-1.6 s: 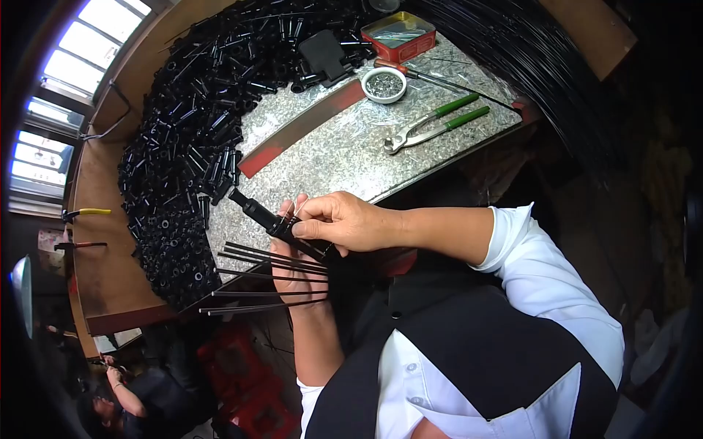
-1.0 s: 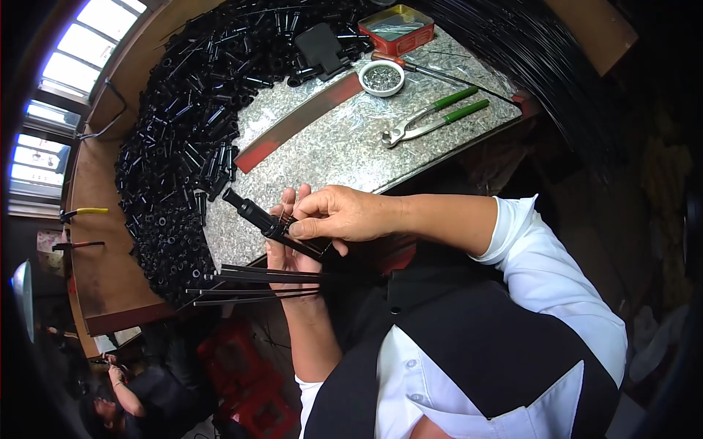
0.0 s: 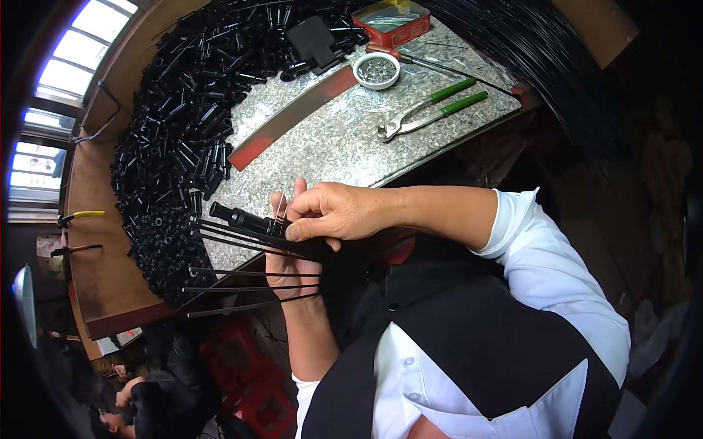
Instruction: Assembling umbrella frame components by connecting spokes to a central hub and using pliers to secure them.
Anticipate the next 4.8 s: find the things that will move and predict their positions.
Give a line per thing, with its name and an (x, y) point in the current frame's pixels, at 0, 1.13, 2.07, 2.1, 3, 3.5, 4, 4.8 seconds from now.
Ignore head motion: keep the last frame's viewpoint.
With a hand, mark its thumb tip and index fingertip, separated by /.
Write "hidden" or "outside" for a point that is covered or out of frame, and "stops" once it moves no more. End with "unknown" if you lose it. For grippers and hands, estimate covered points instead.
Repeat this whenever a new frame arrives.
black umbrella rib assembly with runner: (283, 248) (215, 267) (220, 271) (220, 271) (221, 268) (224, 271) (241, 269) (207, 278)
left hand: (273, 231)/(278, 191) (232, 257)/(220, 253) (228, 274)/(220, 251) (229, 274)/(222, 250) (237, 256)/(220, 251) (241, 255)/(228, 255) (260, 247)/(243, 248) (225, 260)/(233, 264)
right hand: (289, 236)/(303, 240) (244, 263)/(259, 253) (248, 270)/(265, 262) (249, 270)/(266, 261) (251, 260)/(260, 256) (255, 264)/(262, 254) (328, 200)/(335, 39) (455, 107)/(456, 92)

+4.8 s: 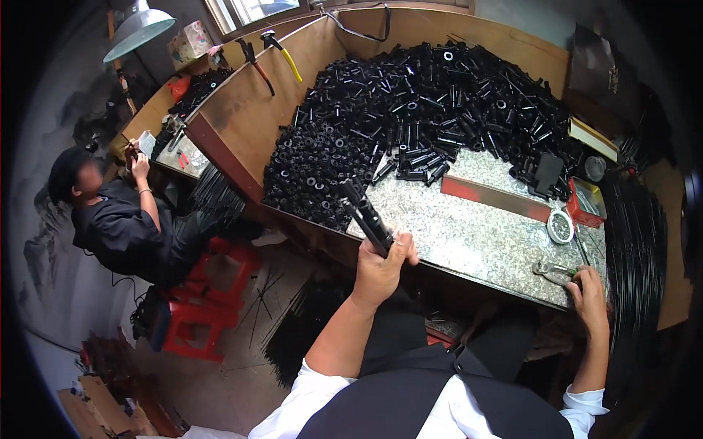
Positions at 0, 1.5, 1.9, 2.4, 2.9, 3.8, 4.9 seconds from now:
black umbrella rib assembly with runner: (373, 227) (416, 274) (412, 272) (419, 269) (424, 268) (424, 266) (435, 277)
green-handled pliers: (562, 277) (486, 258) (472, 287) (458, 318) (467, 311) (472, 306) (486, 307)
left hand: (405, 235)/(405, 243) (448, 308)/(433, 253) (445, 305)/(433, 256) (452, 299)/(443, 277) (456, 306)/(447, 275) (449, 302)/(445, 260) (462, 322)/(448, 273)
right hand: (574, 287)/(582, 279) (521, 272)/(531, 253) (508, 298)/(516, 289) (477, 349)/(479, 330) (482, 336)/(495, 307) (495, 337)/(479, 317) (515, 312)/(530, 301)

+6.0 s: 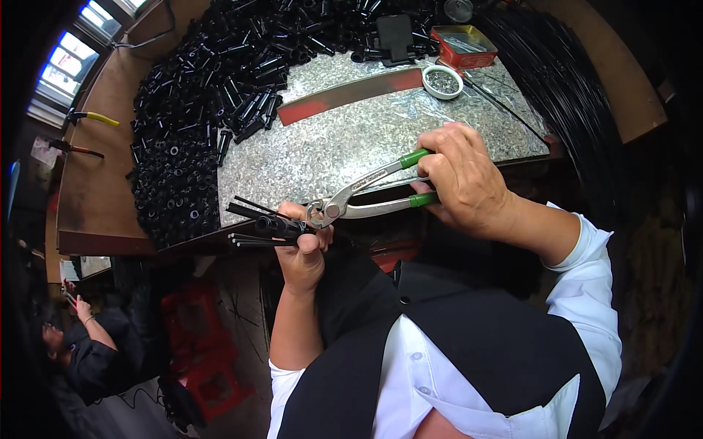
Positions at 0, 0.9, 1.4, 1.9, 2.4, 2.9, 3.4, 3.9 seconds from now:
black umbrella rib assembly with runner: (283, 229) (283, 229) (287, 229) (289, 232) (296, 226) (292, 223) (298, 225) (302, 221)
green-handled pliers: (387, 187) (385, 198) (389, 194) (392, 178) (387, 190) (453, 108) (403, 174) (396, 178)
left hand: (304, 247)/(308, 222) (308, 246)/(309, 224) (325, 239)/(303, 222) (324, 255)/(310, 227) (335, 244)/(314, 224) (331, 240)/(311, 222) (332, 241)/(316, 224) (346, 232)/(322, 221)
right hand: (423, 181)/(428, 167) (416, 194)/(440, 184) (419, 195)/(442, 180) (423, 166)/(440, 157) (419, 167)/(438, 160) (467, 155)/(446, 176) (431, 181)/(442, 167) (428, 166)/(430, 159)

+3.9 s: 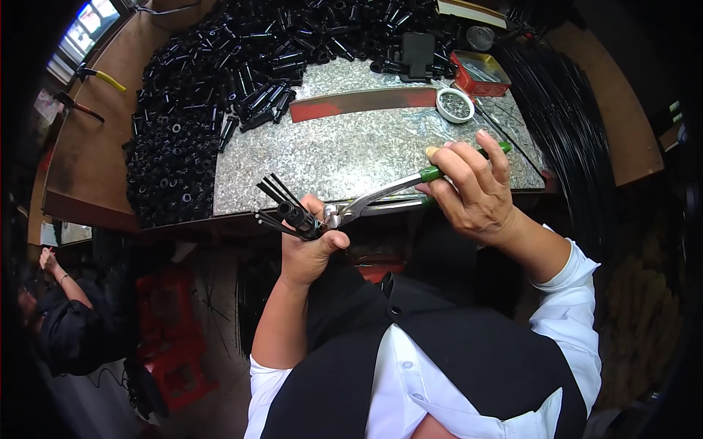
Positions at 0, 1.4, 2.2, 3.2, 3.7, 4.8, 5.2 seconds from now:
black umbrella rib assembly with runner: (302, 222) (290, 233) (308, 225) (302, 217) (295, 216) (274, 221) (293, 221)
green-handled pliers: (402, 192) (398, 234) (402, 249) (382, 224) (423, 163) (437, 91) (420, 115)
left hand: (346, 239)/(320, 224) (331, 263)/(326, 213) (345, 261)/(346, 220) (341, 241)/(331, 207) (342, 224)/(323, 197) (317, 224)/(291, 189) (338, 224)/(305, 187)
right hand: (435, 185)/(438, 179) (428, 253)/(434, 213) (430, 277)/(429, 276) (398, 241)/(402, 225) (439, 166)/(448, 157) (458, 107)/(462, 99) (404, 149)/(402, 150)

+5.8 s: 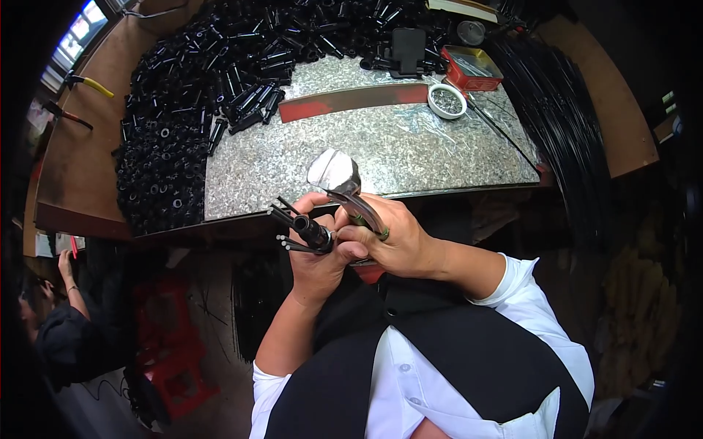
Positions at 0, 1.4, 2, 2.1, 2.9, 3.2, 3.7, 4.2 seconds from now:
black umbrella rib assembly with runner: (314, 235) (254, 251) (266, 246) (268, 248) (275, 247) (268, 245) (279, 254) (262, 249)
green-handled pliers: (357, 206) (352, 233) (357, 236) (357, 237) (359, 235) (361, 237) (372, 244) (360, 232)
left hand: (367, 250)/(324, 197) (286, 268)/(289, 215) (305, 269)/(310, 224) (308, 269)/(311, 224) (333, 264)/(316, 223) (327, 267)/(308, 222) (335, 252)/(320, 242) (310, 241)/(297, 217)
right hand: (345, 237)/(343, 235) (393, 247)/(357, 207) (399, 234)/(362, 207) (399, 234)/(361, 208) (401, 231)/(366, 201) (400, 243)/(362, 204) (414, 248)/(378, 219) (403, 237)/(369, 200)

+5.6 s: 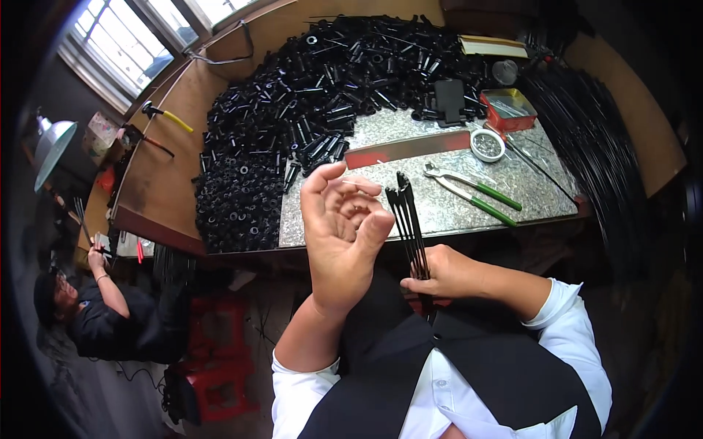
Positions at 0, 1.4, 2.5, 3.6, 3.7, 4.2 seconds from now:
black umbrella rib assembly with runner: (417, 258) (399, 226) (429, 216) (417, 232) (417, 231) (418, 226)
small black plastic hub: hidden hidden (256, 182) (342, 169) (344, 166) (359, 162)
left hand: (391, 214)/(348, 165) (396, 175)/(397, 165) (262, 181)/(257, 177) (337, 185)/(331, 151) (338, 181)/(333, 149) (353, 174)/(347, 150)
right hand: (406, 285)/(422, 280) (407, 197)/(401, 181) (433, 182)/(438, 177) (394, 204)/(401, 202) (393, 204)/(399, 201) (393, 197)/(402, 201)

